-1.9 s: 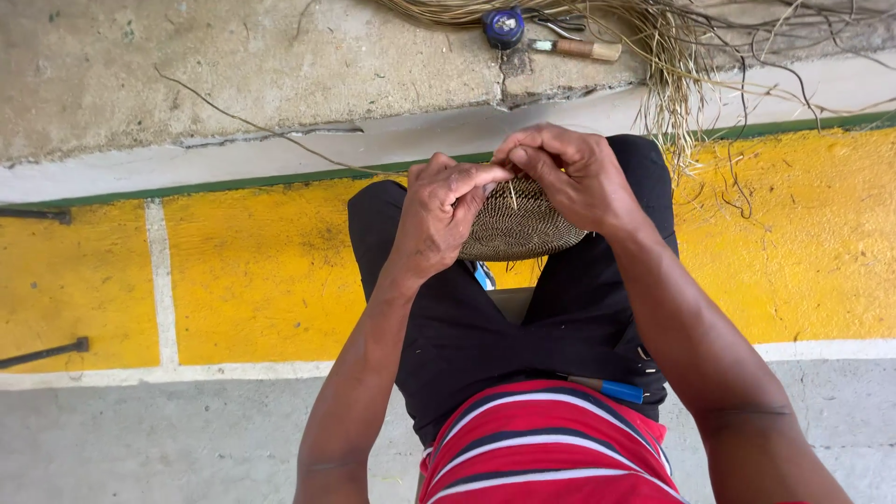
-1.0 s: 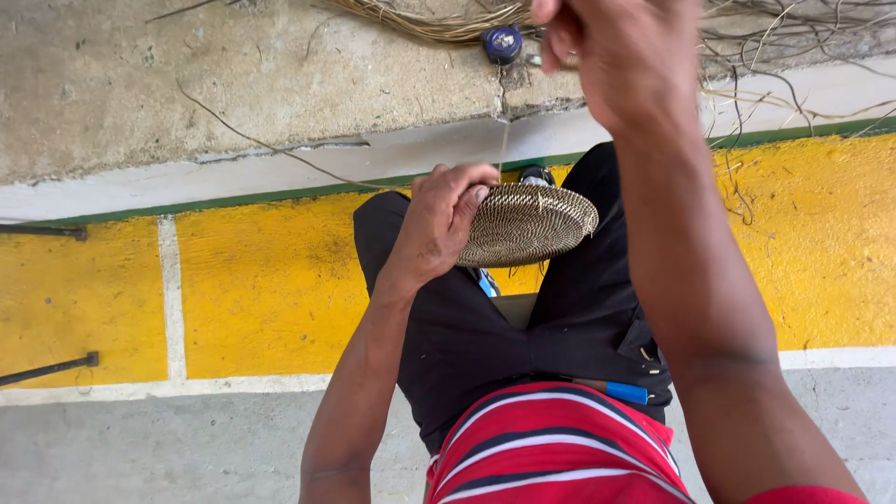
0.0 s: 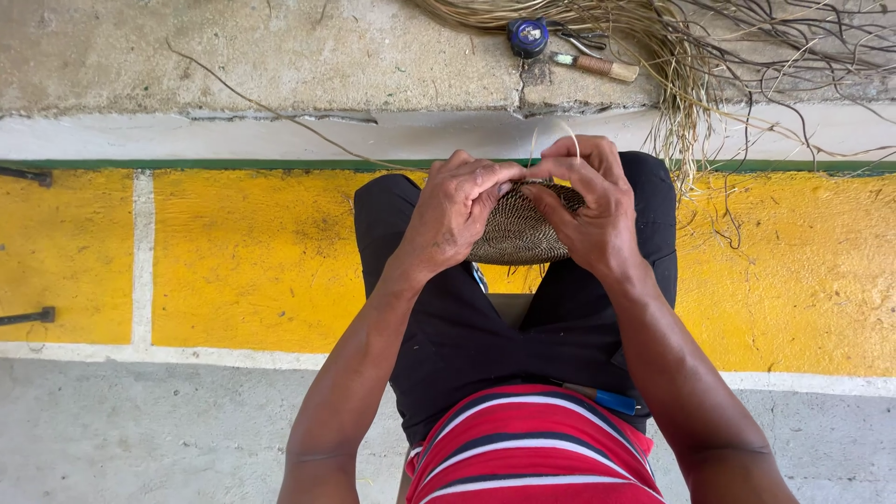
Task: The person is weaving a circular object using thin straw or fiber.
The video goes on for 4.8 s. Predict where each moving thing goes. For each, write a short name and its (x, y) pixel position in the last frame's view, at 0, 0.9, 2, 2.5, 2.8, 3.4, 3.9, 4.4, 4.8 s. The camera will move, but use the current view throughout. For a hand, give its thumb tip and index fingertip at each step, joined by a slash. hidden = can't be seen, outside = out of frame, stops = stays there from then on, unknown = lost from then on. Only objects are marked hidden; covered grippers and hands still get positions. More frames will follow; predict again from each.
round woven straw mat: (515, 223) (532, 222) (531, 224) (516, 257) (524, 258) (512, 256) (531, 252) (515, 228) (513, 223)
thin pale weaving strand: (559, 122) (522, 146) (503, 115) (551, 192) (551, 169) (543, 170) (544, 183) (529, 151) (621, 122)
left hand: (505, 188)/(522, 171) (508, 185)/(524, 168) (485, 201)/(480, 179) (518, 288)/(515, 269) (518, 286)/(509, 264) (530, 293)/(491, 286) (531, 260)/(517, 242) (529, 192)/(532, 179) (517, 188)/(528, 181)
right hand: (524, 197)/(531, 183) (555, 91)/(546, 89) (559, 181)/(547, 157) (588, 288)/(577, 266) (567, 286)/(566, 272) (555, 289)/(558, 275) (571, 259)/(573, 246) (545, 161)/(531, 165) (590, 111)/(591, 116)

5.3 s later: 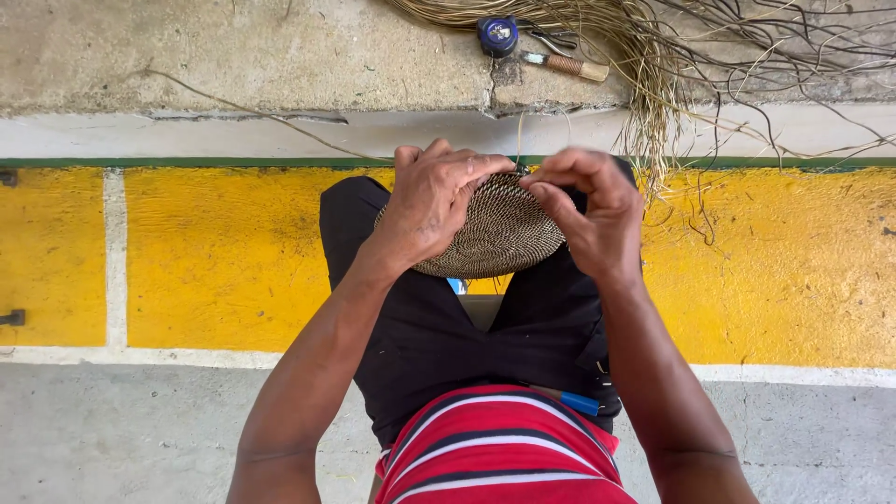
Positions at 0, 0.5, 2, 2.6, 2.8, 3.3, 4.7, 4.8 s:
thin pale weaving strand: (539, 109) (551, 135) (527, 186) (508, 137) (508, 137) (542, 132) (500, 130) (506, 132)
right hand: (539, 187)/(553, 169) (525, 188)/(531, 184) (516, 154)/(503, 148) (503, 27)/(494, 35) (563, 25)/(551, 22) (519, 190)/(526, 182) (531, 90)/(529, 91) (531, 113)/(525, 106)

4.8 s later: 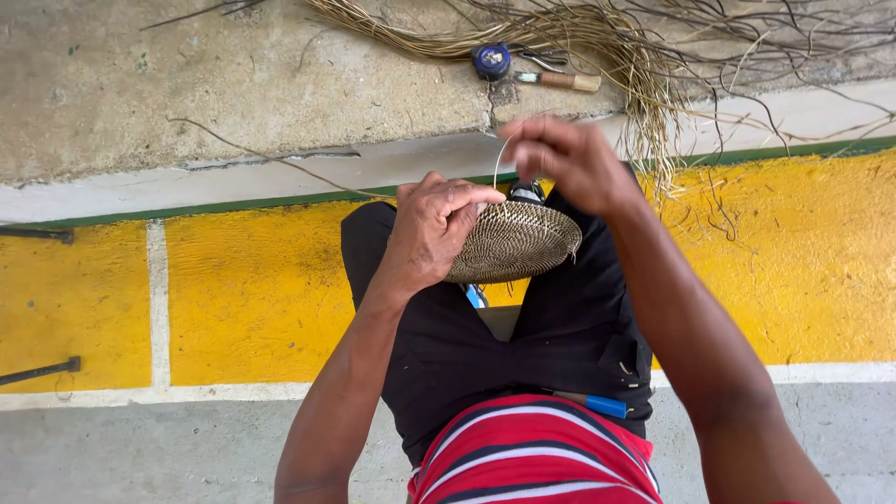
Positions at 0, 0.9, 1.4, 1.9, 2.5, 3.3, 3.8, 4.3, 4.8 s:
round woven straw mat: (490, 241) (487, 243) (487, 244) (483, 244) (482, 250) (494, 250) (494, 247) (492, 273) (483, 277)
thin pale weaving strand: (500, 154) (497, 168) (532, 138) (524, 175) (525, 208) (506, 222) (492, 186) (492, 193) (494, 235)
left hand: (483, 205)/(501, 196) (482, 203)/(489, 184) (482, 204)/(498, 196) (483, 203)/(501, 193) (479, 221)/(499, 202) (488, 230)/(501, 216) (487, 223)/(500, 211) (479, 276)/(474, 261) (496, 327)/(482, 311)
right hand: (521, 135)/(515, 128) (515, 83)/(505, 79) (533, 198)/(538, 181) (512, 223)/(519, 217) (517, 223)/(512, 204) (491, 187)/(489, 189) (491, 133)/(502, 143) (524, 275)/(528, 257) (528, 310)/(534, 297)

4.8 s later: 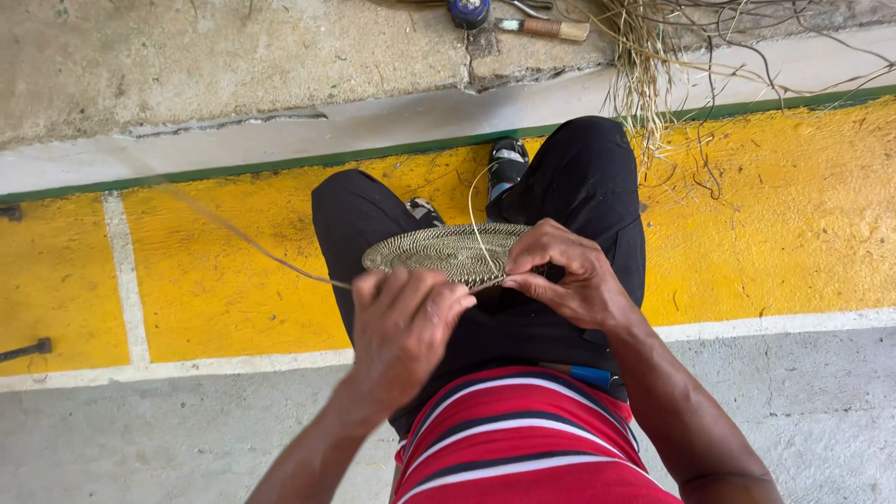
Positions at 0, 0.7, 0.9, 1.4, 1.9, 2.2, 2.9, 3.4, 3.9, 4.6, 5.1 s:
round woven straw mat: (459, 255) (450, 256) (448, 254) (452, 253) (461, 226) (458, 213) stops
thin pale weaving strand: (470, 207) (482, 208) (479, 207) (474, 197) (467, 137) (478, 105) (501, 117) (517, 124) (521, 128) (525, 129) (523, 136)
left hand: (475, 308)/(459, 294) (467, 287)/(424, 290) (474, 284)/(427, 292) (476, 277)/(439, 279) (466, 208)/(467, 192) (469, 171)/(472, 168) (459, 158)/(487, 143) (464, 158)/(489, 144) (465, 159)/(490, 145) stops
right hand: (508, 287)/(515, 274) (517, 280)/(503, 270) (514, 278)/(500, 269) (510, 273)/(502, 256) (510, 198)/(509, 190) (483, 133)/(489, 151) (543, 162)/(539, 148) (509, 168)/(519, 159) (493, 166)/(498, 158) stops

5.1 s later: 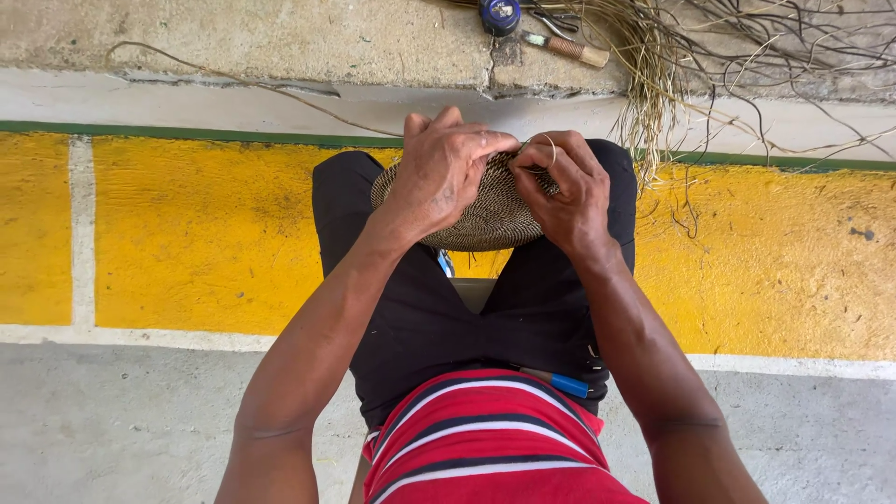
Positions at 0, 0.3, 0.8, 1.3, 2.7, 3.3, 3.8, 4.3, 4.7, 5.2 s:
thin pale weaving strand: (549, 141) (542, 174) (521, 204) (524, 212) (501, 132) (533, 125) (533, 143) (537, 148) (540, 158) (525, 185)
left hand: (488, 162)/(515, 146) (487, 177)/(519, 161) (498, 188)/(524, 175) (492, 190)/(523, 177) (491, 175)/(503, 166) (486, 169)/(509, 154) (478, 171)/(505, 152) (481, 171)/(507, 150) (484, 174)/(507, 153) (479, 190)/(514, 167)
right hand: (515, 169)/(522, 162) (534, 171)/(522, 162) (561, 50)/(559, 68) (526, 118)/(516, 121) (505, 58)/(527, 93) (564, 183)/(559, 183) (517, 183)/(529, 175) (503, 178)/(513, 170) (508, 178)/(517, 172) (515, 170)/(500, 160)

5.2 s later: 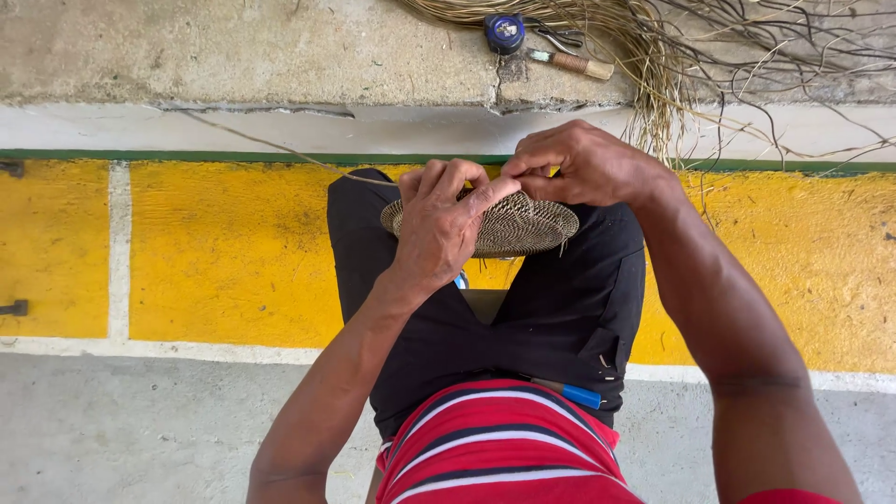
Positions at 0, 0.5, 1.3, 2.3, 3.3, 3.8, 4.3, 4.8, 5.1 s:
thin pale weaving strand: (529, 199) (534, 201) (512, 174) (524, 158) (525, 183) (513, 183) (497, 167) (515, 180) (514, 183)
left hand: (483, 207)/(516, 183) (487, 204)/(511, 181) (493, 187)/(499, 175) (481, 185)/(504, 163) (486, 191)/(508, 167) (485, 198)/(507, 170) (483, 187)/(494, 178) (477, 189)/(498, 167) (481, 188)/(499, 169)
right hand: (519, 185)/(503, 176) (513, 190)/(497, 181) (495, 141)/(514, 162) (519, 203)/(522, 189) (521, 189)/(516, 179) (514, 134)/(506, 140) (504, 109)/(515, 129) (546, 196)/(539, 193) (515, 205)/(518, 192)

